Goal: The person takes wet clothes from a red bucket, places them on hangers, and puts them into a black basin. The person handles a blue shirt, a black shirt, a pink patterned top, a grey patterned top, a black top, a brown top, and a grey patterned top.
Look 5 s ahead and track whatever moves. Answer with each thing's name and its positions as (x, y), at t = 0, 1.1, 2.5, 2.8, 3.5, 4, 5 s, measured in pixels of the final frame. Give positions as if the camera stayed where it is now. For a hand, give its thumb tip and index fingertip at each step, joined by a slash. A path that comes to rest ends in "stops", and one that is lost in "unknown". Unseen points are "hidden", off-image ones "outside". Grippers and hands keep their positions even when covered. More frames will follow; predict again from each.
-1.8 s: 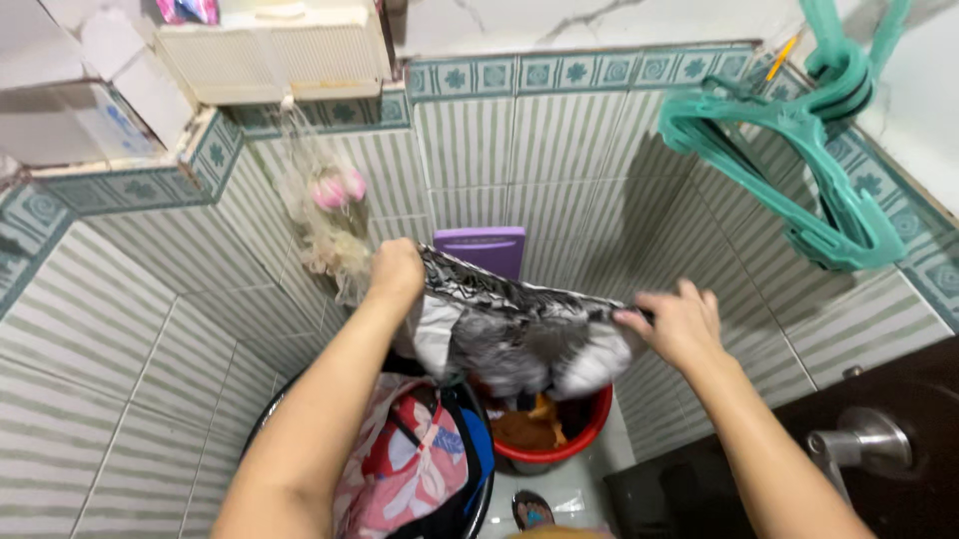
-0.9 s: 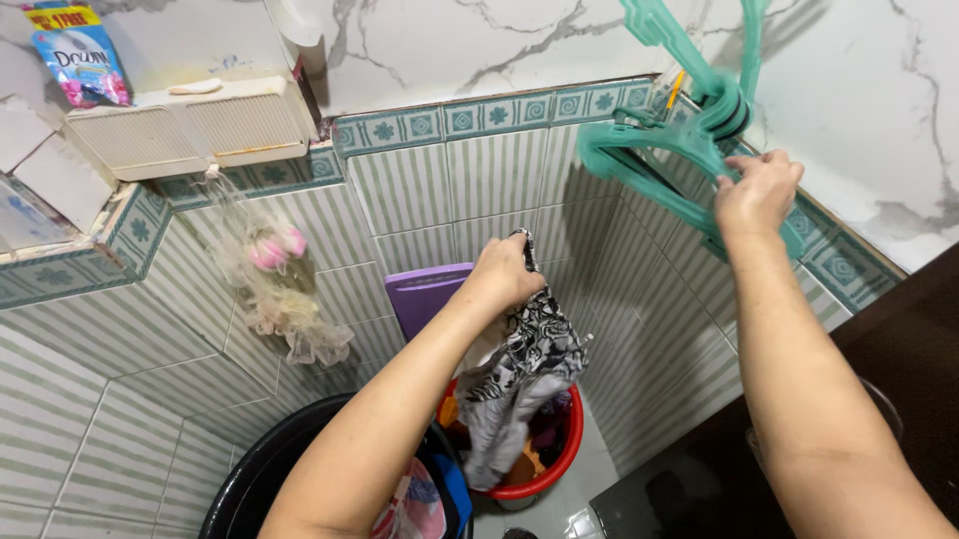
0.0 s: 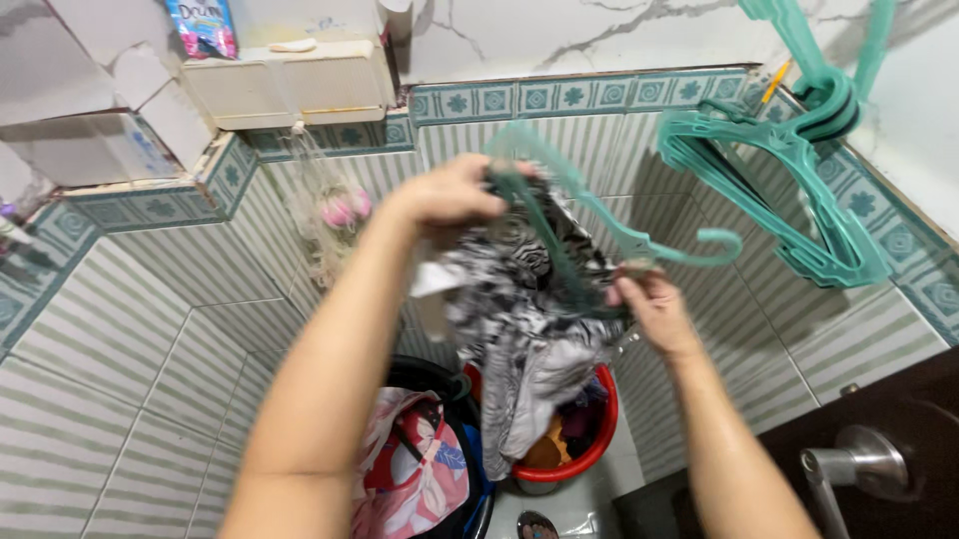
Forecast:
grey and white patterned shorts: (517, 314) (505, 312) (423, 334) (343, 353) (308, 465) (380, 443) (380, 446)
teal plastic hanger: (592, 232) (550, 264) (403, 255) (424, 234) (392, 368) (433, 384) (438, 395)
left hand: (497, 211)/(530, 177) (508, 272)/(504, 265) (372, 385)/(410, 390) (282, 425)/(327, 387) (235, 531)/(237, 527) (421, 488)/(389, 476) (478, 435)/(469, 420)
right hand: (621, 281)/(616, 268) (582, 282)/(594, 261) (459, 309)/(454, 309) (462, 294)/(453, 297) (418, 415)/(414, 414) (454, 421)/(460, 415) (538, 386)/(534, 358)

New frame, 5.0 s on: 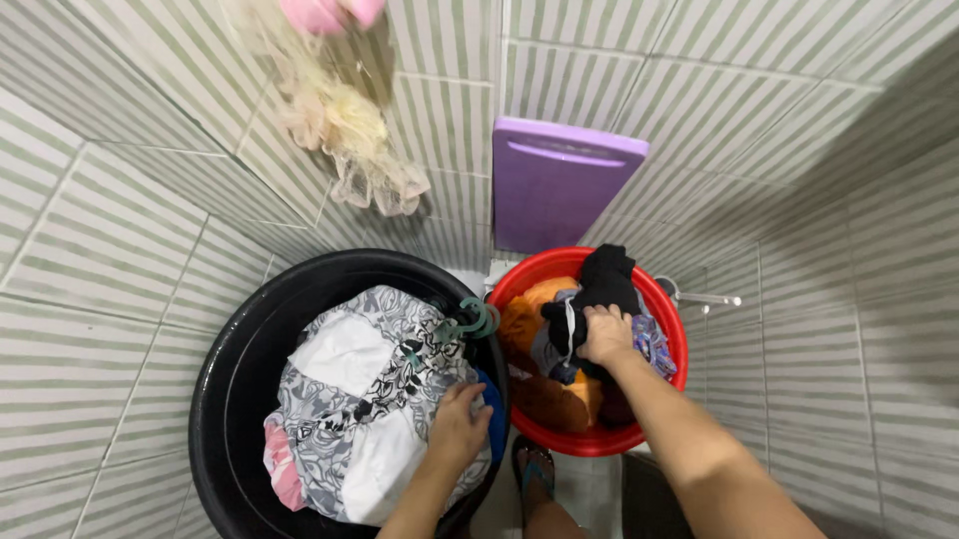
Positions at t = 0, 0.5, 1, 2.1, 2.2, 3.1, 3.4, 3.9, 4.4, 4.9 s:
black shorts with white drawstring: (584, 314) (606, 330) (811, 520) hidden hidden hidden outside outside (751, 388) outside
left hand: (489, 409)/(481, 384) (591, 324)/(575, 288) (698, 293)/(709, 294) unknown
right hand: (584, 352)/(588, 312) (599, 368)/(653, 285) (652, 408)/(777, 289) (785, 473)/(745, 416) outside outside (737, 451)/(727, 427) (603, 507)/(617, 490) (924, 522)/(908, 429) (909, 359)/(929, 326)

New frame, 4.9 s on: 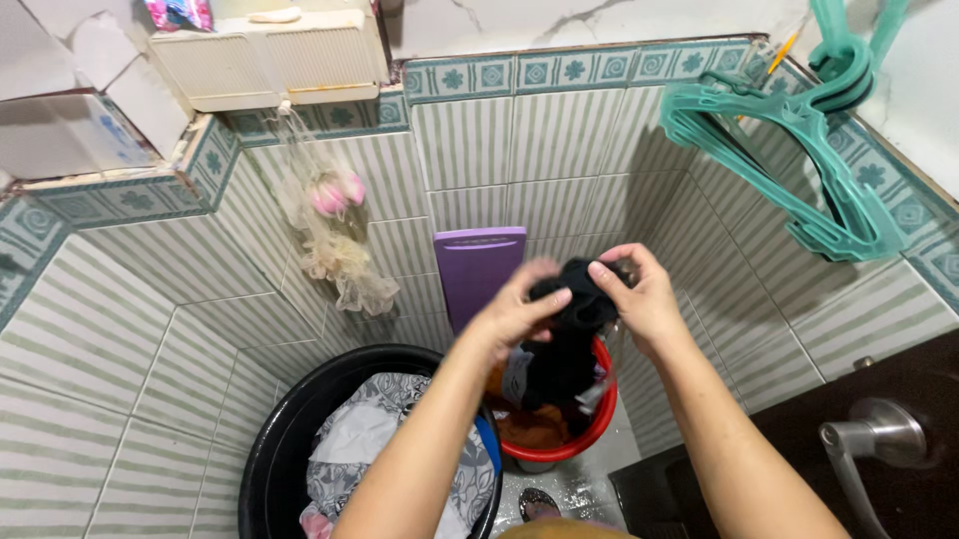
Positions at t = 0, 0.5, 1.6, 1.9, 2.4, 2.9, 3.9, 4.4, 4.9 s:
black shorts with white drawstring: (569, 329) (541, 336) (578, 312) (547, 305) (547, 299) (513, 330) (558, 288) (562, 343) (552, 341)
teal plastic hanger: hidden hidden hidden hidden hidden hidden hidden (804, 126) (736, 193)
left hand: (561, 294)/(547, 267) (544, 268)/(537, 273) (570, 330)/(532, 320) (505, 233)/(518, 212) (527, 186)/(528, 186) (473, 169)/(478, 176) (490, 179)/(525, 175) (586, 248)/(611, 245) (573, 239)/(583, 243)
right hand: (592, 271)/(601, 260) (601, 288)/(608, 264) (615, 277)/(614, 228) (649, 306)/(633, 260) (576, 377)/(567, 332) (574, 443)/(569, 394) (668, 261)/(669, 261) (826, 161)/(849, 135) (746, 245)/(752, 238)

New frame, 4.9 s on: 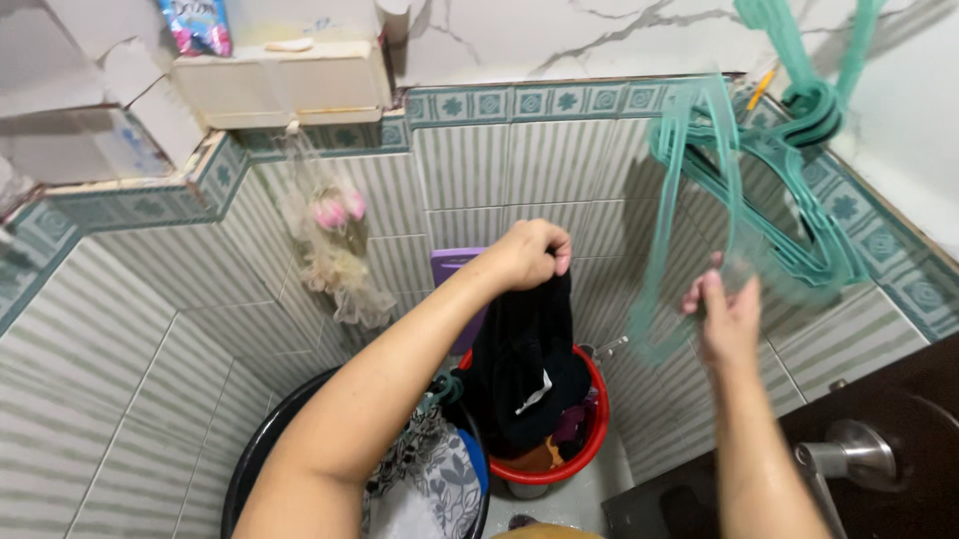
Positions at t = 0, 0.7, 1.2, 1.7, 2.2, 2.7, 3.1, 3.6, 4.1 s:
black shorts with white drawstring: (527, 359) (537, 332) (535, 346) (558, 356) (550, 367) (543, 343) (570, 293) (554, 276) (563, 250)
teal plastic hanger: (701, 225) (577, 249) (556, 282) (569, 286) (584, 298) (566, 281) (594, 187) (545, 152) (623, 152)
left hand: (549, 263)/(558, 266) (413, 221)/(440, 216) (411, 239)/(444, 225) (535, 305)/(535, 276) (538, 312)/(520, 309) (522, 295)/(519, 283) (450, 313)/(418, 254) (566, 443)/(498, 376) (476, 306)/(461, 300)
right hand: (712, 273)/(717, 267) (639, 278)/(623, 258) (588, 296)/(583, 278) (580, 306)/(577, 288) (682, 297)/(684, 284) (624, 314)/(632, 266) (645, 264)/(656, 258) (623, 252)/(610, 241) (677, 254)/(668, 244)

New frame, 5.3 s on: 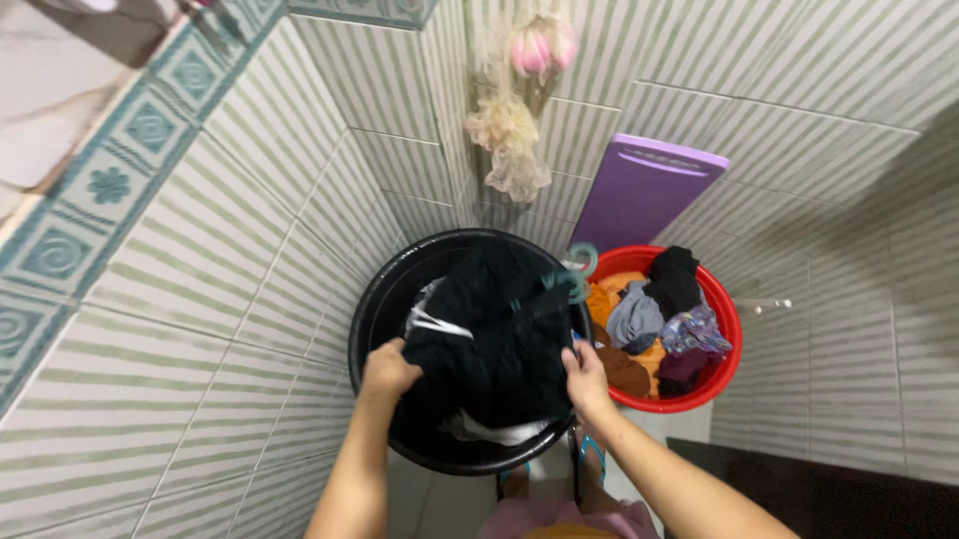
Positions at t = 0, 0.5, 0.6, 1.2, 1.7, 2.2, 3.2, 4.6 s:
brown top: (622, 371) (622, 371) (622, 371) (622, 371) (621, 363) (658, 342) (844, 333) (776, 490)
left hand: (415, 369)/(400, 339) (496, 370)/(473, 312) (521, 373)/(504, 319) (599, 345)/(600, 331) (599, 350)/(603, 338) (597, 302)/(641, 319) (705, 313)/(760, 345) outside
right hand: (563, 351)/(559, 346) (553, 349)/(553, 344) (557, 349)/(559, 342) (637, 391)/(645, 358) (631, 379)/(641, 369) (679, 329)/(670, 310) (853, 323)/(898, 287) (742, 439)/(740, 440)

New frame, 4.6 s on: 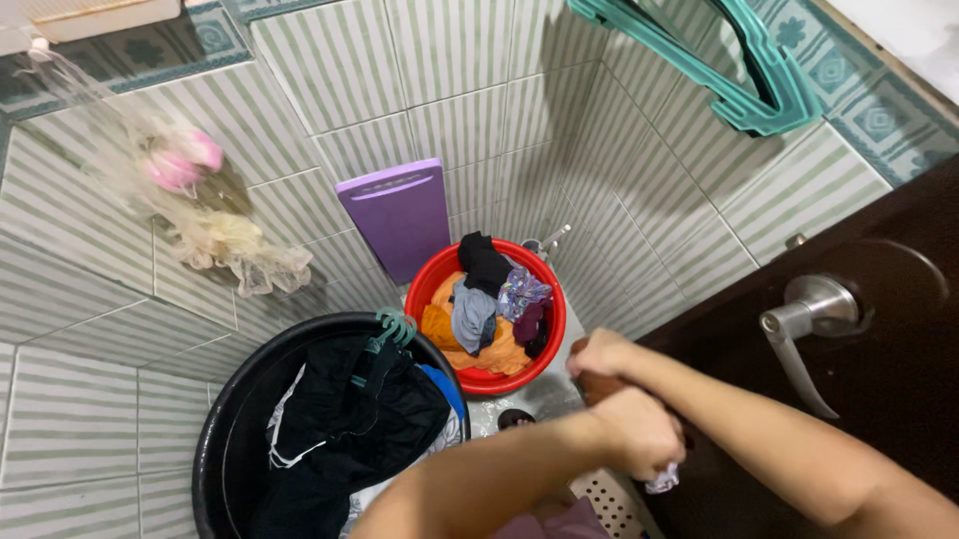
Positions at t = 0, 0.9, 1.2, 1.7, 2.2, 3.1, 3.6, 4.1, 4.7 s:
brown top: (602, 389) (577, 270) (588, 355) (572, 362) (493, 257) (483, 287) (471, 337) (431, 302) (457, 224)
small pale grey patterned garment: (661, 478) (681, 300) (620, 271) (523, 225) (430, 181) (480, 206) (516, 172) (515, 280) (512, 309)
left hand: (663, 472)/(663, 460) (664, 351)/(661, 338) (670, 436)/(675, 431) (623, 421)/(623, 416) (438, 199)/(435, 211) (498, 236)/(463, 177) (422, 262)/(421, 243) (426, 188)/(426, 162) (343, 219)/(323, 184)
right hand: (565, 365)/(569, 364) (579, 258)/(570, 267) (545, 338)/(529, 323) (534, 339)/(537, 336) (534, 248)/(532, 207) (504, 190)/(501, 182) (596, 45)/(604, 32) (537, 229)/(531, 206) (575, 78)/(569, 79)

